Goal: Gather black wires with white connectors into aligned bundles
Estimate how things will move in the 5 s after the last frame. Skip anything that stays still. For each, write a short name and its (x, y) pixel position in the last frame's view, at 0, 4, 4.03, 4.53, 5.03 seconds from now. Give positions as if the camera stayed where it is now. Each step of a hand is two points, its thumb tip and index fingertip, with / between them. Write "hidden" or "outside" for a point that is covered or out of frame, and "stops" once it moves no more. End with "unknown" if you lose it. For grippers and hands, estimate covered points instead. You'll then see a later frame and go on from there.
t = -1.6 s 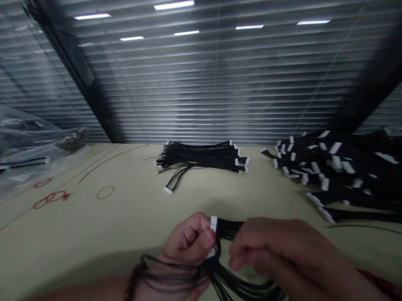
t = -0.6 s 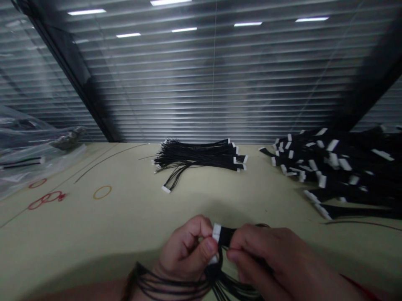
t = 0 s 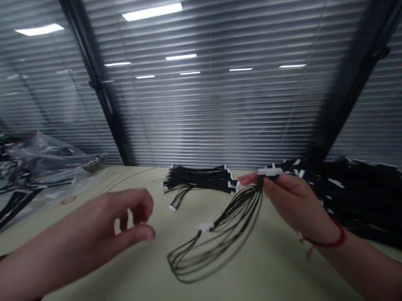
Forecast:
black wire harness with white connectors: hidden (208, 171) (208, 171) (239, 116) (280, 220)

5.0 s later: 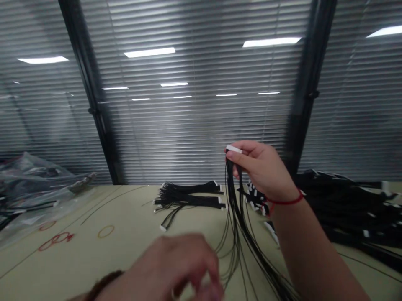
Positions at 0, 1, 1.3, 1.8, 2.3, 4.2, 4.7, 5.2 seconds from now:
black wire harness with white connectors: (239, 222) (250, 168) (265, 163) (268, 159) (269, 166) (224, 166) (224, 175) (212, 192)
left hand: (210, 242)/(212, 243) (211, 204)/(216, 208) (204, 186)/(205, 178) (190, 182)/(198, 170) (180, 170)/(185, 165) (171, 161)/(172, 156) (184, 180)/(182, 172) (211, 197)/(202, 202)
right hand: (225, 154)/(224, 152) (300, 126)/(299, 126) (326, 127)/(324, 125) (323, 130)/(319, 130) (326, 125)/(313, 123) (250, 139)/(245, 147) (241, 144)/(235, 148) (226, 148)/(220, 155)

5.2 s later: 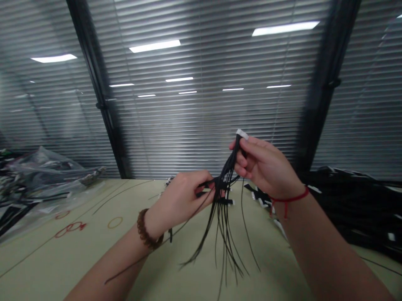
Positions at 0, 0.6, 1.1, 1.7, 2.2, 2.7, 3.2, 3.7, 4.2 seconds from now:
black wire harness with white connectors: (221, 186) (216, 184) (208, 206) (199, 220) (189, 206) (170, 160) (168, 159) (198, 153) (194, 163)
left hand: (220, 191)/(210, 196) (197, 159)/(194, 179) (216, 180)/(207, 174) (208, 164)/(199, 179) (185, 151)/(179, 158) (129, 128)/(135, 143) (127, 132)/(131, 140) (156, 146)/(156, 151) unknown
right hand: (237, 139)/(231, 147) (237, 137)/(236, 144) (218, 151)/(220, 161) (205, 161)/(205, 171) (213, 163)/(218, 176) (248, 177)/(234, 151) (243, 180)/(236, 165) (281, 147)/(280, 135) (272, 136)/(271, 131)

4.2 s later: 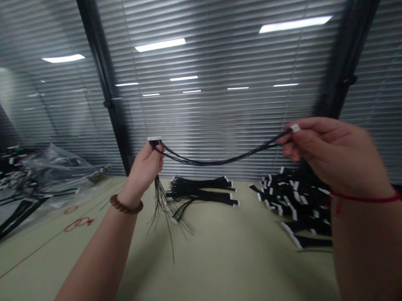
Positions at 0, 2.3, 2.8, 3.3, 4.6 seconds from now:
black wire harness with white connectors: (201, 162) (246, 204) (247, 264) (249, 290) (228, 274)
right hand: (285, 135)/(283, 130) (255, 134)/(255, 143) (228, 199)/(223, 200) (221, 223)/(215, 225) (209, 253)/(209, 256)

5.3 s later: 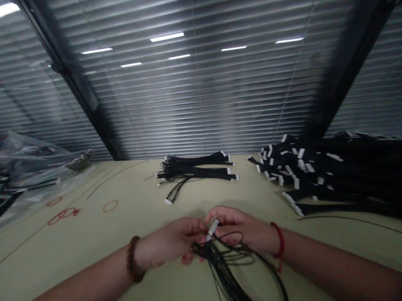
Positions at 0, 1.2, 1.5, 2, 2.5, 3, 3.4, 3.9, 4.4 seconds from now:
black wire harness with white connectors: (219, 255) (212, 241) (212, 243) (212, 238) (214, 246) (223, 244) (217, 237) (219, 245) (219, 251)
left hand: (217, 240)/(210, 245) (212, 233)/(210, 240) (213, 234)/(211, 238) (197, 296)/(219, 230) (204, 198)/(197, 238) (235, 223)/(228, 241) (196, 176)/(194, 187) (203, 219)/(206, 225) (222, 246)/(218, 259)
right hand: (211, 231)/(207, 231) (208, 223)/(207, 228) (203, 230)/(213, 239) (203, 225)/(214, 236) unknown

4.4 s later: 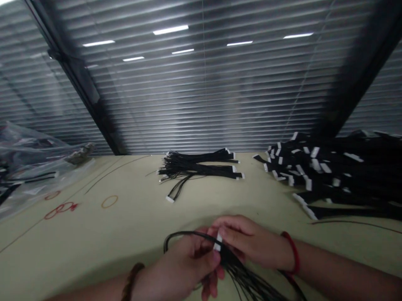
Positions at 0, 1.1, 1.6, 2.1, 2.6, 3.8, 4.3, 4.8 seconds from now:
black wire harness with white connectors: (226, 255) (221, 264) (218, 246) (215, 242) (217, 252) (214, 251) (218, 251) (213, 250)
left hand: (230, 251)/(224, 264) (220, 247)/(217, 254) (206, 231)/(209, 216) (205, 230)/(208, 216) (210, 237)/(212, 225) (212, 236)/(213, 225) (210, 234)/(213, 226) (212, 237)/(213, 227)
right hand: (214, 231)/(213, 243) (217, 243)/(211, 251) (291, 281)/(288, 299) (286, 260)/(258, 242) (237, 238)/(227, 232) (243, 244)/(235, 257) unknown

